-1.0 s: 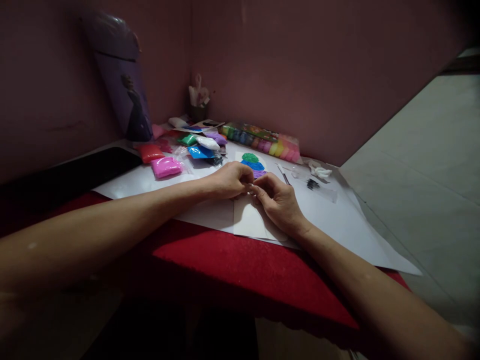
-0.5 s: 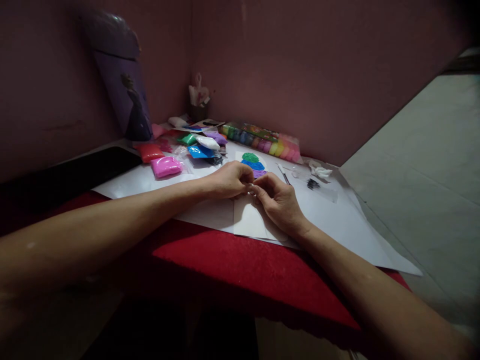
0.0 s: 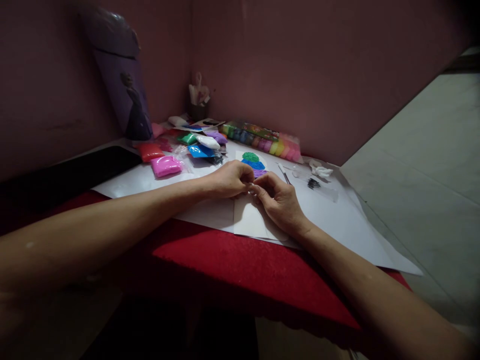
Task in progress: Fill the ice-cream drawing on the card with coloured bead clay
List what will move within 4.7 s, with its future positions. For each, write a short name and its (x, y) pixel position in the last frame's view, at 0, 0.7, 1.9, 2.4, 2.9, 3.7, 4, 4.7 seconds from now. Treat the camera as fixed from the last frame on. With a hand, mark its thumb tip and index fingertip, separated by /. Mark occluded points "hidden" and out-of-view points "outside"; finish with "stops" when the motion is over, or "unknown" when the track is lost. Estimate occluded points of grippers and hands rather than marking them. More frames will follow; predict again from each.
left hand: (253, 189)/(251, 189) (253, 189)/(250, 189) (248, 187)/(251, 188) (247, 187)/(250, 188) (249, 190)/(250, 189) (254, 189)/(251, 188) (257, 185)/(255, 187) (264, 185)/(260, 187)

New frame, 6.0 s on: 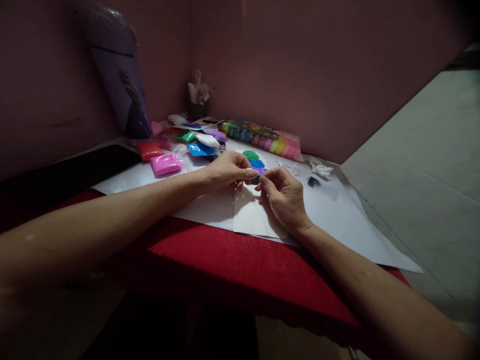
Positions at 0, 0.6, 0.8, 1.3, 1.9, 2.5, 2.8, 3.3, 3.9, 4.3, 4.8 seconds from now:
left hand: (258, 173)/(252, 175) (260, 178)/(255, 182) (260, 180)/(255, 182) (258, 177)/(256, 180) (256, 169)/(251, 175) (254, 175)/(254, 177) (255, 176)/(254, 178) (252, 182)/(254, 184) stops
right hand: (259, 176)/(263, 182) (261, 175)/(261, 182) (259, 177)/(260, 183) (257, 179)/(258, 184) (255, 185)/(253, 187) (248, 194)/(244, 196) stops

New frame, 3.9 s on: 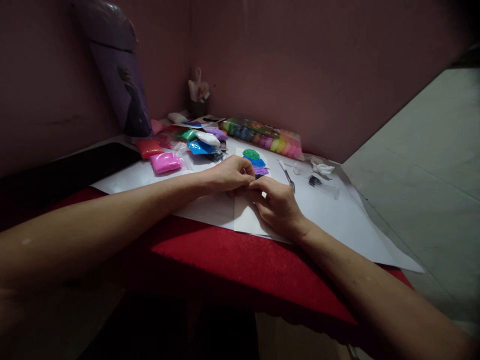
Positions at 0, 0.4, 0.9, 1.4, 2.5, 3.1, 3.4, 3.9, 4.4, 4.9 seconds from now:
small piece of white bead clay: hidden hidden hidden hidden (245, 161) (247, 163) (249, 165) (260, 173) stops
left hand: (254, 182)/(255, 184) (252, 182)/(253, 185) (250, 183)/(254, 185) (255, 179)/(250, 184) (244, 157)/(249, 165) (250, 161)/(250, 162) (249, 161)/(253, 167) (260, 166)/(259, 171) (260, 172)/(259, 177) (255, 171)/(257, 170)
right hand: (252, 193)/(247, 192) (248, 193)/(245, 194) (249, 194)/(245, 194) (249, 193)/(244, 194) (258, 179)/(256, 180) (287, 162)/(285, 167) (276, 167)/(276, 169) (259, 177)/(260, 177) stops

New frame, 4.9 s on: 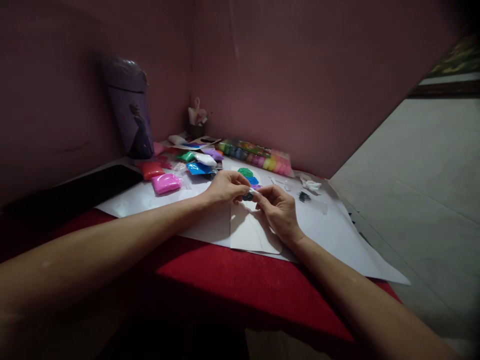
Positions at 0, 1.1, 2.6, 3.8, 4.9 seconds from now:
small piece of white bead clay: (253, 192) (257, 189) (241, 179) (249, 179) (256, 194)
left hand: (250, 190)/(251, 190) (257, 181)/(253, 192) (243, 174)/(246, 177) (250, 174)/(248, 186) (265, 183)/(253, 195)
right hand: (254, 194)/(256, 196) (257, 193)/(259, 189) (277, 182)/(278, 181) (263, 192)/(260, 190) (256, 196)/(255, 198)

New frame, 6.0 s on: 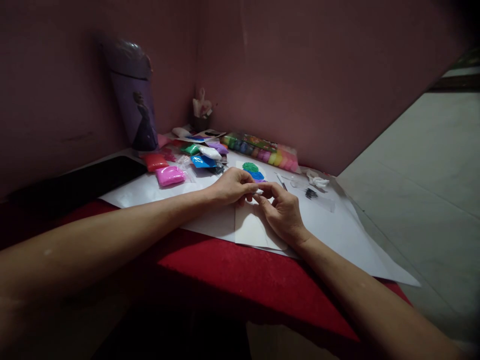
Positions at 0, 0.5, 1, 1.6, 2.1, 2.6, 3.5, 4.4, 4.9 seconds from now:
left hand: (261, 186)/(255, 194) (267, 189)/(255, 196) (262, 193)/(254, 198) (256, 194)/(254, 197) stops

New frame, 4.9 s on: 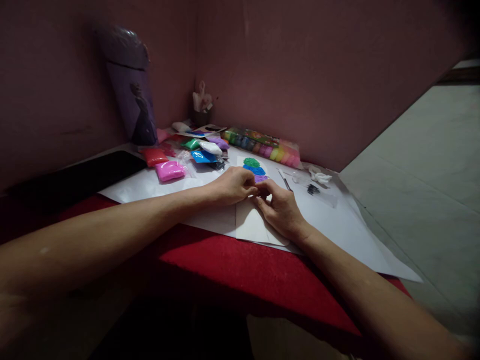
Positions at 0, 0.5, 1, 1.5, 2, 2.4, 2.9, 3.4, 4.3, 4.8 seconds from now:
small piece of white bead clay: hidden hidden hidden hidden (254, 191) (256, 187) (262, 179) (261, 184) (258, 175) (263, 181)
left hand: (255, 190)/(253, 192) (255, 189)/(253, 191) (254, 189)/(253, 192) (255, 190)/(251, 192) (255, 189)/(254, 192) (257, 187)/(258, 189) (258, 176)/(258, 177) (263, 183)/(260, 189) (251, 168)/(251, 169) (264, 181)/(260, 185)
right hand: (255, 197)/(253, 192) (255, 197)/(253, 192) (255, 197)/(252, 191) (254, 198)/(252, 192) (255, 193)/(255, 193) (257, 189)/(259, 192) (264, 181)/(267, 184) (258, 186)/(259, 182) (268, 178)/(272, 181) (260, 184)/(262, 181)

